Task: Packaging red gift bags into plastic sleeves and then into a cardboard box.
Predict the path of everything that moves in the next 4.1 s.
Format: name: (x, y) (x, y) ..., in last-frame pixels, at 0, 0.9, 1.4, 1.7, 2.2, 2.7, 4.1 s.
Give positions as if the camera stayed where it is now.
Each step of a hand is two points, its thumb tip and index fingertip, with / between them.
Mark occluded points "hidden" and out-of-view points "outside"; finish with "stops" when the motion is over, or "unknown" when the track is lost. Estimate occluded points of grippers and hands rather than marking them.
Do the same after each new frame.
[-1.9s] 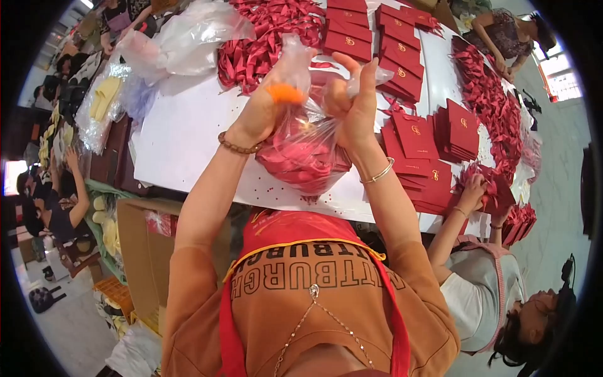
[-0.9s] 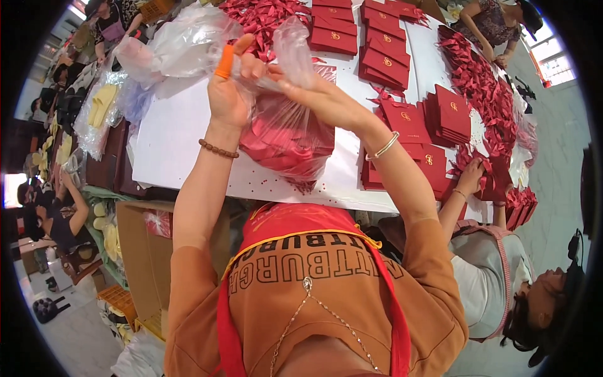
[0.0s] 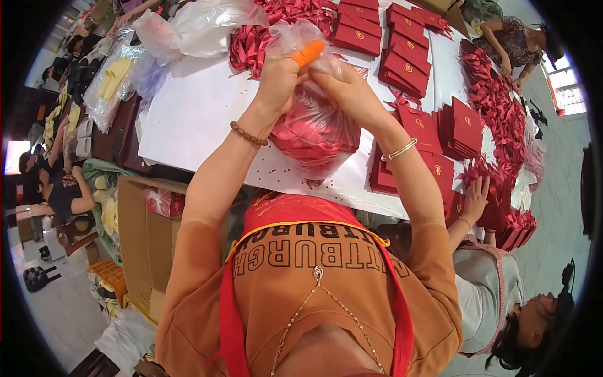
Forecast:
clear plastic sleeve of red gift bags: (314, 123) (316, 124) (318, 125) (321, 121) (316, 130) (321, 128) (331, 139)
left hand: (316, 47)/(320, 44) (302, 23)/(325, 17) (349, 60)/(356, 59) (311, 51)/(314, 47) (335, 94)/(331, 85) (321, 89)/(332, 70) (336, 82)/(346, 84)
right hand: (316, 77)/(309, 74) (325, 75)/(309, 57) (317, 65)/(307, 71) (323, 61)/(312, 72) (321, 63)/(309, 58) (328, 76)/(334, 69) (347, 97)/(357, 104)

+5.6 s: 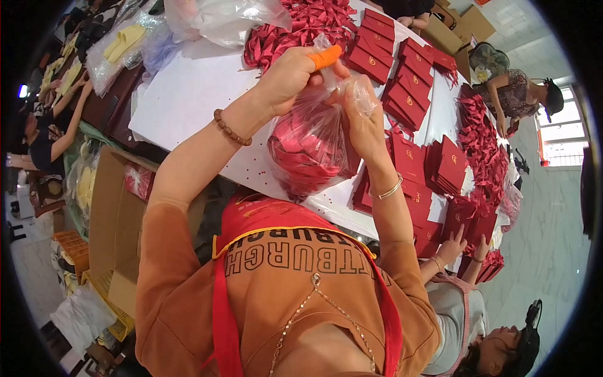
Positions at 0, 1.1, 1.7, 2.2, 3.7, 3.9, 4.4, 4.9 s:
clear plastic sleeve of red gift bags: (314, 141) (336, 129) (324, 135) (329, 156) (321, 136) (322, 133) (327, 152) (321, 154)
left hand: (336, 50)/(340, 72) (313, 114)/(292, 114) (268, 97)/(256, 125) (307, 107)/(283, 143) (302, 176)/(289, 175) (293, 147)/(292, 154) (341, 127)/(364, 112) (307, 141)/(310, 138)
right hand: (343, 90)/(335, 84) (366, 139)/(367, 146) (366, 154)/(360, 167) (336, 212)/(348, 210) (346, 139)/(321, 153) (325, 159)/(319, 144) (324, 156)/(320, 151) (323, 155)/(332, 155)

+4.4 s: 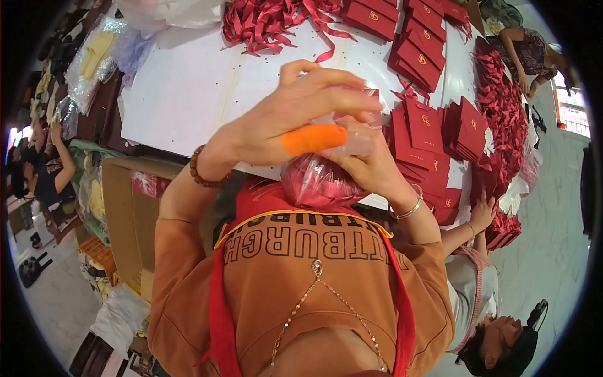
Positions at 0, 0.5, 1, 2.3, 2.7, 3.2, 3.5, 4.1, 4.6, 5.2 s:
clear plastic sleeve of red gift bags: (328, 156) (323, 150) (323, 146) (328, 147) (322, 143) (299, 133) (299, 133) (300, 131) (300, 128) (303, 123)
left hand: (341, 129)/(370, 107) (304, 139)/(307, 133) (308, 154)/(313, 144) (313, 132)/(312, 125) (265, 73)/(295, 76) (278, 85)/(268, 92) (279, 69)/(282, 72) (281, 47)/(299, 63) (272, 54)/(289, 59) (256, 60)/(274, 63)
right hand: (326, 155)/(321, 147) (325, 151)/(336, 148) (331, 165)/(339, 158) (342, 153)/(343, 151) (332, 208)/(364, 165) (358, 124)/(349, 120) (357, 97)/(371, 85) (373, 94)/(363, 85) (372, 117)/(372, 107) (379, 106)/(372, 99)

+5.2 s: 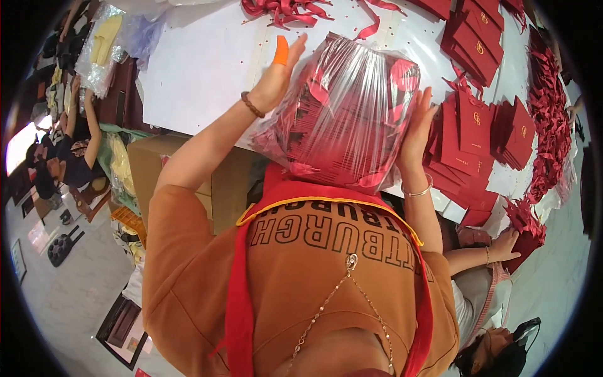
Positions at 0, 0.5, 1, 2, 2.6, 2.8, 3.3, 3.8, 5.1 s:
clear plastic sleeve of red gift bags: (344, 113) (352, 109) (348, 106) (347, 94) (347, 94) (345, 91) (302, 70) (296, 74) (306, 72)
left hand: (286, 40)/(308, 38) (313, 46)/(319, 52) (286, 59)/(303, 56) (302, 28)/(314, 25) (300, 44)/(318, 56) (295, 25)/(304, 36) (350, 69)/(353, 32) (295, 45)/(294, 16) (245, 11)/(285, 18)
right hand: (432, 103)/(423, 88) (422, 90)/(420, 77) (410, 111)/(397, 100) (408, 69)/(417, 58) (404, 81)/(390, 73) (414, 82)/(393, 66) (397, 73)/(415, 53) (311, 44)/(314, 6) (255, 74)/(264, 29)

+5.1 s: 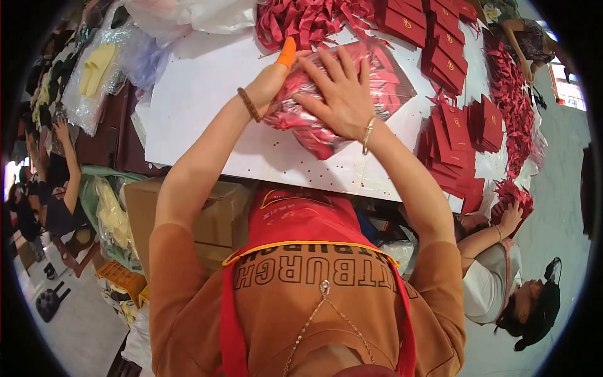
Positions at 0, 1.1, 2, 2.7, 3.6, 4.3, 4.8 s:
clear plastic sleeve of red gift bags: (339, 99) (384, 160) (330, 106) (327, 111) (312, 96) (316, 160) (328, 132)
left hand: (285, 42)/(310, 53) (342, 104)/(353, 112) (349, 96)/(347, 70) (329, 112)/(321, 85) (245, 123)/(274, 102) (264, 102)/(279, 108) (284, 133)/(311, 124)
right hand: (300, 99)/(306, 59) (436, 164)/(419, 150) (405, 115)/(385, 115) (322, 84)/(314, 62) (377, 78)/(367, 72) (344, 176)/(343, 141) (363, 113)/(346, 104)

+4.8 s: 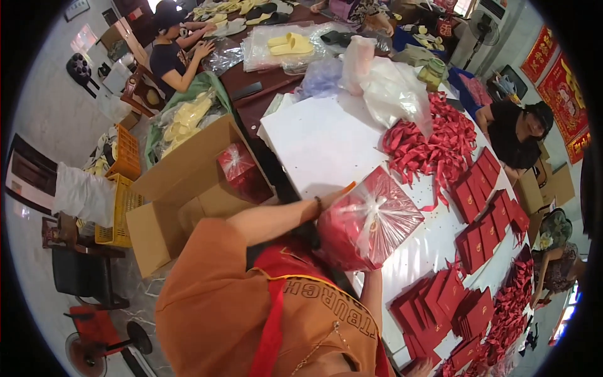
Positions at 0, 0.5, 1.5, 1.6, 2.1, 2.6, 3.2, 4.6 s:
clear plastic sleeve of red gift bags: (369, 221) (363, 224) (375, 233) (379, 233) (248, 177) (228, 198) (251, 198) (267, 196)
left hand: (351, 191)/(366, 206) (345, 161)/(370, 186) (337, 195)/(357, 211) (343, 198)/(363, 212) (219, 170)/(241, 167) (217, 195)/(228, 190) (248, 198)/(254, 196) (243, 171)/(223, 166)
right hand: (399, 232)/(392, 221) (416, 203)/(396, 194) (408, 242)/(394, 233) (391, 234)/(378, 223) (296, 143)/(298, 132) (251, 190)/(261, 196) (272, 181)/(280, 188) (260, 219)/(254, 217)

